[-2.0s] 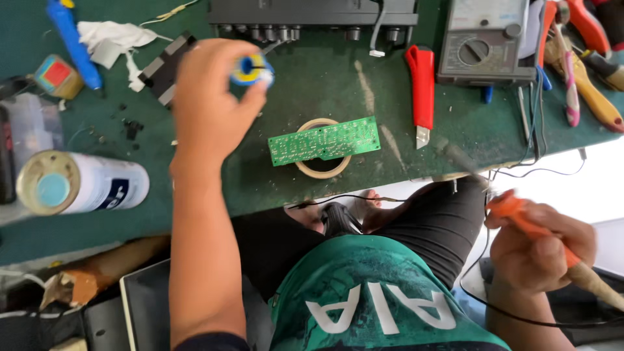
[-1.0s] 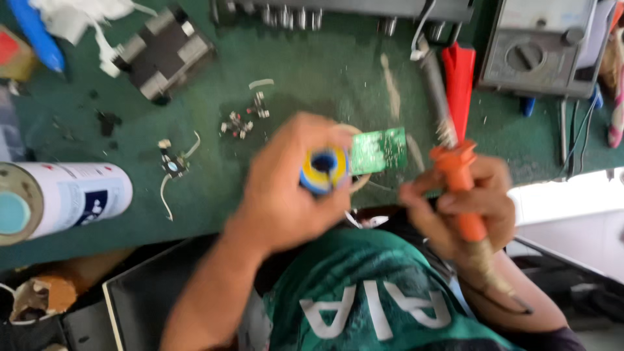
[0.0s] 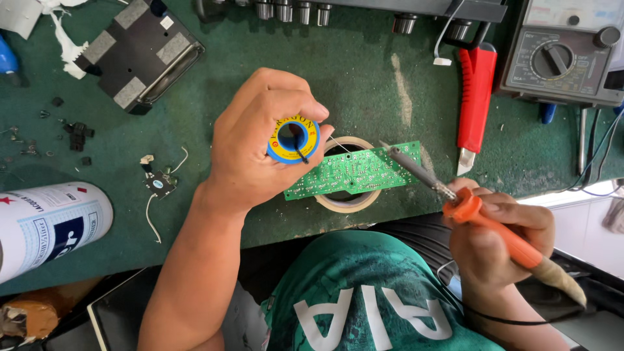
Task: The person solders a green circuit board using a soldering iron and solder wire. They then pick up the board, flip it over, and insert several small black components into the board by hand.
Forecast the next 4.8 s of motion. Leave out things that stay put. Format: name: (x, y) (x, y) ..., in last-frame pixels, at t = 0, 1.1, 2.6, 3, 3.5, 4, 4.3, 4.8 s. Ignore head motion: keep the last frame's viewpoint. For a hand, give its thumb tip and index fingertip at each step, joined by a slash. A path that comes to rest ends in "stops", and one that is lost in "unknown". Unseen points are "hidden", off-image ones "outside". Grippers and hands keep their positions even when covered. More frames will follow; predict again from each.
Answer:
blue and yellow solder wire spool: (293, 138) (298, 146) (297, 146) (296, 146) (298, 147) (296, 147) (294, 148) (300, 151)
orange-handled soldering iron: (471, 211) (460, 217) (463, 214) (467, 215) (470, 215) (486, 201) (477, 201) (475, 204)
left hand: (328, 121)/(320, 113) (334, 129)/(325, 120) (333, 129)/(325, 122) (332, 130)/(324, 120) (335, 131)/(325, 121) (327, 132)/(326, 118) (334, 129)/(320, 120) (332, 136)/(326, 121)
right hand: (484, 233)/(496, 215) (465, 227)/(483, 223) (470, 226)/(484, 220) (476, 224)/(489, 219) (479, 224)/(492, 218) (499, 214)/(517, 204) (491, 210)/(505, 205) (486, 211)/(502, 207)

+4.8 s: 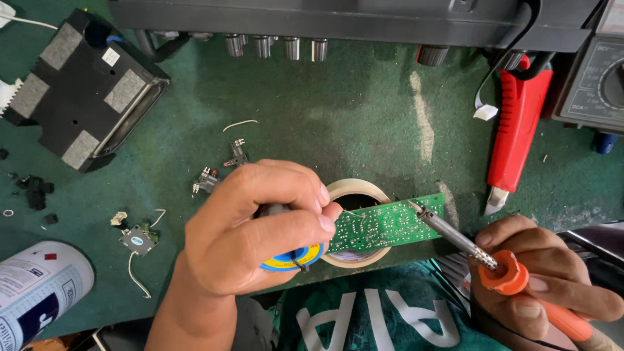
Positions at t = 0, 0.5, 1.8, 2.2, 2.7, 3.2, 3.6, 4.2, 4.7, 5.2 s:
blue and yellow solder wire spool: (292, 251) (293, 252) (297, 251) (308, 252) (305, 263) (277, 268) (283, 263) (285, 257) (277, 265) (282, 271)
orange-handled soldering iron: (509, 278) (508, 278) (503, 277) (504, 277) (508, 273) (509, 270) (509, 269) (511, 265) (509, 267) (507, 269)
left hand: (334, 214)/(324, 217) (336, 210)/(326, 218) (340, 213)/(331, 222) (351, 214)/(342, 229) (352, 220)/(336, 240) (323, 232)/(312, 249) (317, 229)/(316, 246) (308, 236)/(318, 241) (309, 242)/(310, 246) (320, 237)/(315, 250)
right hand: (523, 292)/(543, 287) (527, 294)/(542, 289) (520, 295)/(536, 291) (525, 299)/(537, 289) (529, 294)/(543, 282) (533, 288)/(545, 280) (535, 289)/(545, 279) (535, 285)/(549, 276) (533, 287)/(545, 278) (530, 289)/(543, 278)

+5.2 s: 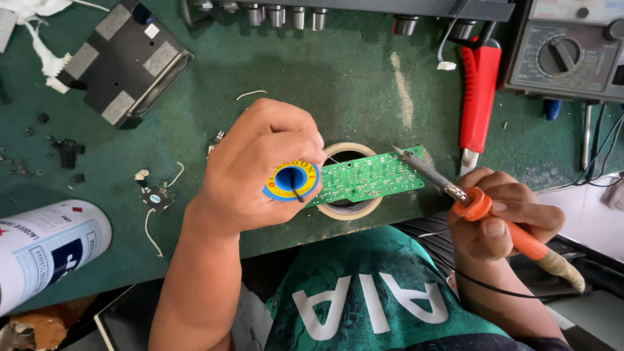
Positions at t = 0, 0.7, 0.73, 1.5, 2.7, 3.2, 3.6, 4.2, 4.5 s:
blue and yellow solder wire spool: (292, 179) (301, 178) (301, 179) (301, 178) (301, 179) (303, 178) (305, 179) (311, 182) (327, 182)
orange-handled soldering iron: (479, 208) (477, 210) (477, 210) (477, 208) (455, 214) (452, 213) (452, 213) (476, 214) (478, 214)
left hand: (321, 158)/(319, 153) (330, 155)/(327, 151) (330, 156)/(328, 153) (328, 160)/(327, 153) (326, 160)/(327, 153) (328, 161)/(330, 154) (331, 164)/(331, 155) (335, 162)/(338, 156) (350, 165)/(354, 161)
right hand: (497, 219)/(508, 211) (495, 222)/(505, 212) (495, 222)/(504, 212) (497, 217)/(502, 211) (468, 224)/(475, 216) (466, 221)/(473, 214) (467, 222)/(471, 215) (494, 224)/(502, 216) (495, 221)/(500, 215)

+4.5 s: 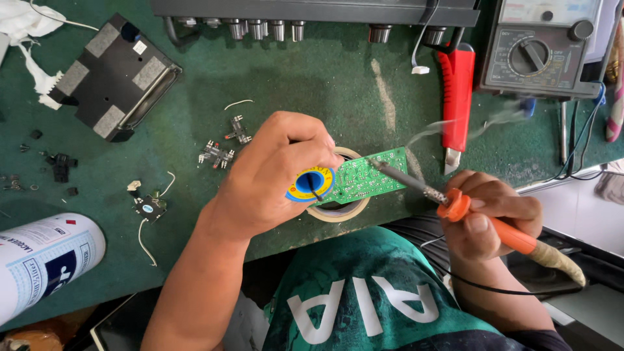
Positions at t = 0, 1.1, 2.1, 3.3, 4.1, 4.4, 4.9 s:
blue and yellow solder wire spool: (310, 182) (311, 180) (314, 181) (309, 220) (348, 158) (312, 138) (315, 141)
orange-handled soldering iron: (461, 209) (448, 208) (448, 208) (411, 190) (515, 208) (500, 221) (471, 219)
left hand: (332, 165)/(334, 160) (333, 161)/(333, 153) (334, 165)/(336, 155) (353, 197)/(333, 191) (374, 156)/(376, 132) (336, 135)/(336, 119) (340, 134)/(340, 118)
right hand: (477, 214)/(482, 208) (460, 211)/(466, 207) (462, 212)/(467, 207) (367, 207)/(406, 213) (491, 220)/(509, 214) (508, 239)/(524, 224) (481, 235)/(494, 223)

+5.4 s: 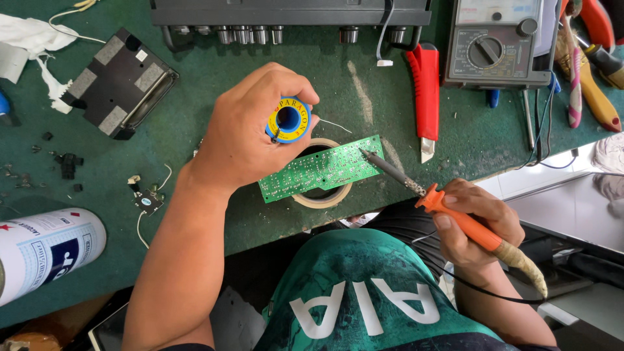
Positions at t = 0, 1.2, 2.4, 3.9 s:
blue and yellow solder wire spool: (288, 120) (287, 118) (271, 94) (271, 94)
orange-handled soldering iron: (437, 203) (446, 202) (499, 201) (503, 183)
left hand: (314, 118)/(310, 102) (313, 117)/(310, 101) (161, 192)/(102, 160) outside
right hand: (441, 215)/(451, 205) (452, 215)/(461, 202) (507, 213)/(516, 201) (516, 203)/(510, 184)

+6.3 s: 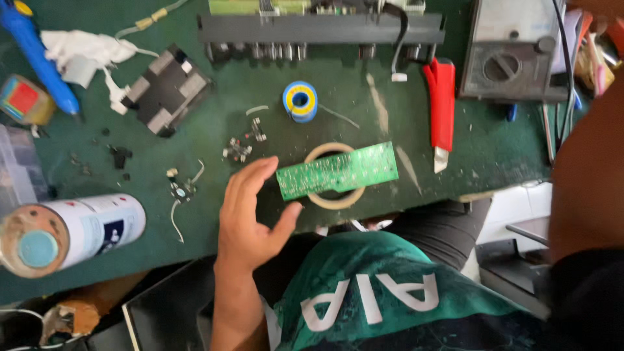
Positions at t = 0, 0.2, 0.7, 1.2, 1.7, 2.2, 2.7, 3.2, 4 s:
green circuit board: (337, 172) (337, 172) (333, 151) (325, 154) (323, 157) (324, 203) (340, 220) (340, 220) (329, 209)
left hand: (297, 202)/(272, 166) (288, 202)/(275, 175) (267, 177)/(274, 168) (262, 168)/(273, 158) (301, 206)/(265, 157) (315, 219)/(261, 167) (344, 242)/(282, 179) (344, 240)/(287, 180) (315, 233)/(254, 207)
right hand: (503, 87)/(498, 58) (426, 172)/(422, 136) (396, 156)/(393, 144) (392, 161)/(381, 137) (385, 186)/(387, 152) (406, 229)/(403, 196) (390, 252)/(379, 249) (393, 248)/(386, 248) (395, 262)/(391, 207)

